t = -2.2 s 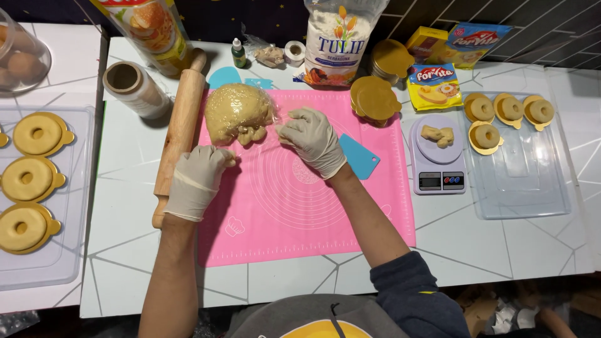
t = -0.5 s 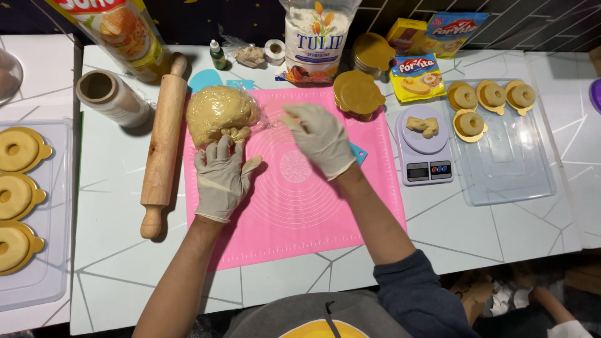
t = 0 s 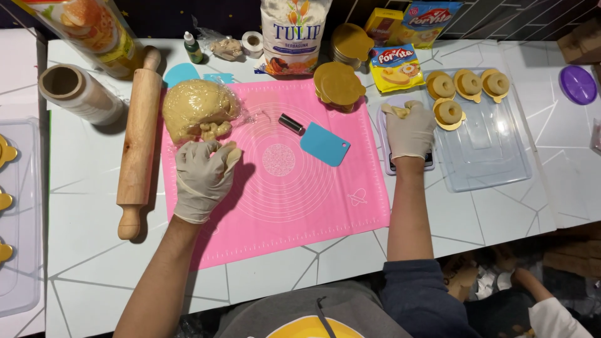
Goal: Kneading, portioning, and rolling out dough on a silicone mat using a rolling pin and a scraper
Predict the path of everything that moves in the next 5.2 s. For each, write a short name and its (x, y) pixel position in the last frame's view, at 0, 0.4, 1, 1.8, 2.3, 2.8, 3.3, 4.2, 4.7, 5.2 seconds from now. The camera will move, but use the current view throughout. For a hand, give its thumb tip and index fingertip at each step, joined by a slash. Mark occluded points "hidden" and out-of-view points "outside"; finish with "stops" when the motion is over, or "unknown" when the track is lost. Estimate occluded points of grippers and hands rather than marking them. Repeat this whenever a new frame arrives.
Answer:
small dough portion: (398, 111) (428, 107) (282, 173) (284, 168) (288, 171) (285, 171) (284, 171) (284, 171) (282, 174) (273, 174)
wooden rolling pin: (140, 139) (140, 139) (140, 139) (140, 139) (140, 139) (140, 139) (140, 139) (136, 139) (163, 127) (223, 134)
blue dough scraper: (325, 145) (325, 145) (325, 145) (325, 145) (321, 145) (343, 117) (327, 99) (312, 106) stops
left hand: (240, 154)/(234, 146) (240, 154)/(238, 151) (274, 175)/(265, 152) (282, 182)/(284, 155) (293, 183)/(290, 156) (289, 181)/(285, 154) (268, 166)/(268, 149) (160, 148)/(122, 164) (184, 153)/(142, 138) (226, 169)/(189, 133)
right hand: (387, 107)/(406, 105) (414, 103)/(442, 89) (282, 183)/(289, 140) (293, 172)/(286, 167) (312, 152)/(336, 137) (340, 124)/(355, 105) (330, 104)/(339, 91) (331, 120)/(334, 106) (274, 175)/(294, 178) (272, 174)/(266, 170)

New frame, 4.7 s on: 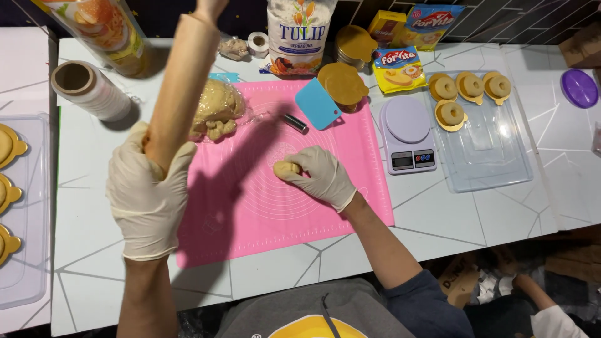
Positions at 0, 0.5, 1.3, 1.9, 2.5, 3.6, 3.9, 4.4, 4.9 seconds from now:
wooden rolling pin: (172, 120) (230, 128) (260, 144) (251, 145) (242, 140) (272, 157) (274, 164) (277, 179) (274, 173)
small metal cylinder cutter: (295, 123) (295, 123) (295, 123) (295, 123) (296, 121) (288, 104) stops
left hand: (192, 145)/(152, 130) (233, 162)/(197, 126) (258, 172)/(235, 140) (255, 170)/(224, 139) (247, 167)/(211, 137) (275, 164)/(266, 138) (272, 167)/(266, 144) (272, 195)/(269, 166) (280, 186)/(268, 152)
right hand: (279, 170)/(298, 174) (276, 169)/(271, 165) (278, 176)/(261, 165) (277, 171)/(279, 154) (294, 130)/(302, 124) (300, 137)/(305, 133) (303, 149)/(298, 136) (304, 175)/(303, 153) (304, 167)/(303, 143)

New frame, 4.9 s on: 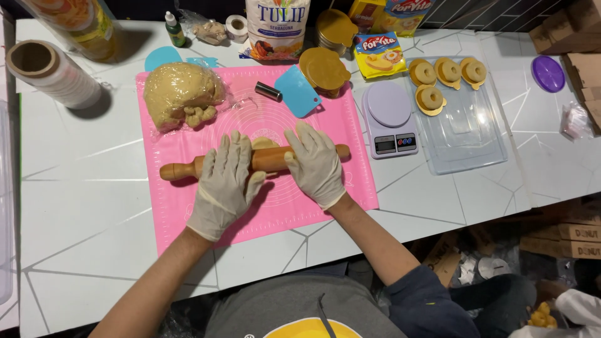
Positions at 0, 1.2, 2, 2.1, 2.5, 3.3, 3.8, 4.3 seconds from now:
wooden rolling pin: (256, 161) (251, 127) (257, 160) (259, 159) (258, 162) (281, 201) (252, 159) (245, 130)
left hand: (263, 172)/(249, 138) (248, 113)/(239, 77) (274, 174)/(248, 133) (276, 164)/(249, 116) (273, 158)/(272, 149) (260, 144)/(245, 122) (242, 181)/(217, 138) (223, 112)/(211, 79)
right hand: (287, 153)/(284, 129) (277, 97)/(279, 74) (280, 167)/(288, 139) (278, 169)/(287, 139) (278, 180)/(289, 147) (312, 203)/(309, 170) (283, 166)/(287, 139) (277, 117)/(287, 106)

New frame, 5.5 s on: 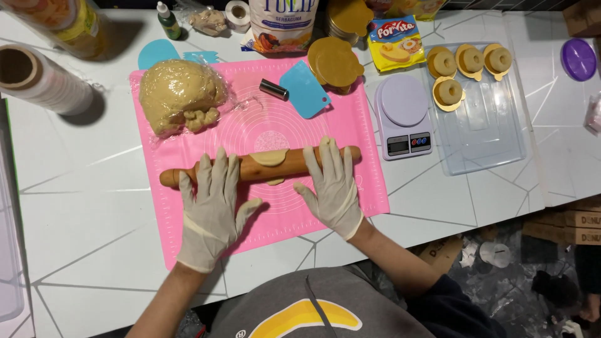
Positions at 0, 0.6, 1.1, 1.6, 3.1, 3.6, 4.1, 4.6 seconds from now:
small dough portion: (270, 161) (276, 160) (273, 148) (268, 159) stops
wooden rolling pin: (261, 166) (261, 168) (261, 165) (263, 183) (260, 184) (243, 153) (104, 127) (104, 135)
left hand: (262, 203)/(236, 157) (281, 183)/(277, 140) (271, 137)/(265, 134) (256, 174)/(246, 148) (268, 207)/(249, 167) (257, 172)/(224, 142) (136, 125)/(96, 147) (138, 131)/(88, 149)
right hand: (293, 186)/(305, 148) (294, 179)/(298, 136) (283, 170)/(290, 133) (292, 194)/(295, 164) (304, 181)/(308, 150) (316, 156)/(324, 122) (332, 158)/(348, 128) (330, 163)/(346, 133)

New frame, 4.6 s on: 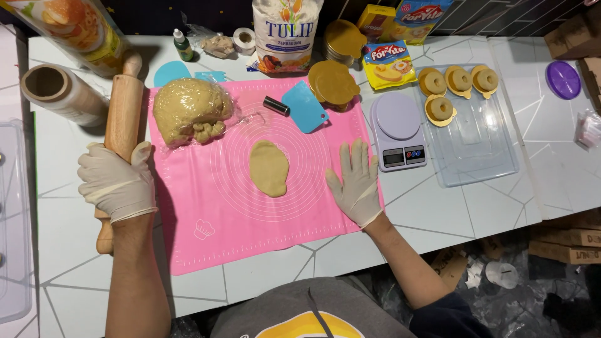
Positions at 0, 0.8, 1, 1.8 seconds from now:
left hand: (150, 143)/(104, 158) (192, 199)/(163, 210) (183, 198)/(166, 209) (186, 208)/(175, 226)
right hand: (328, 173)/(344, 144) (326, 173)/(343, 146) (328, 172)/(346, 145) (372, 186)/(383, 203)

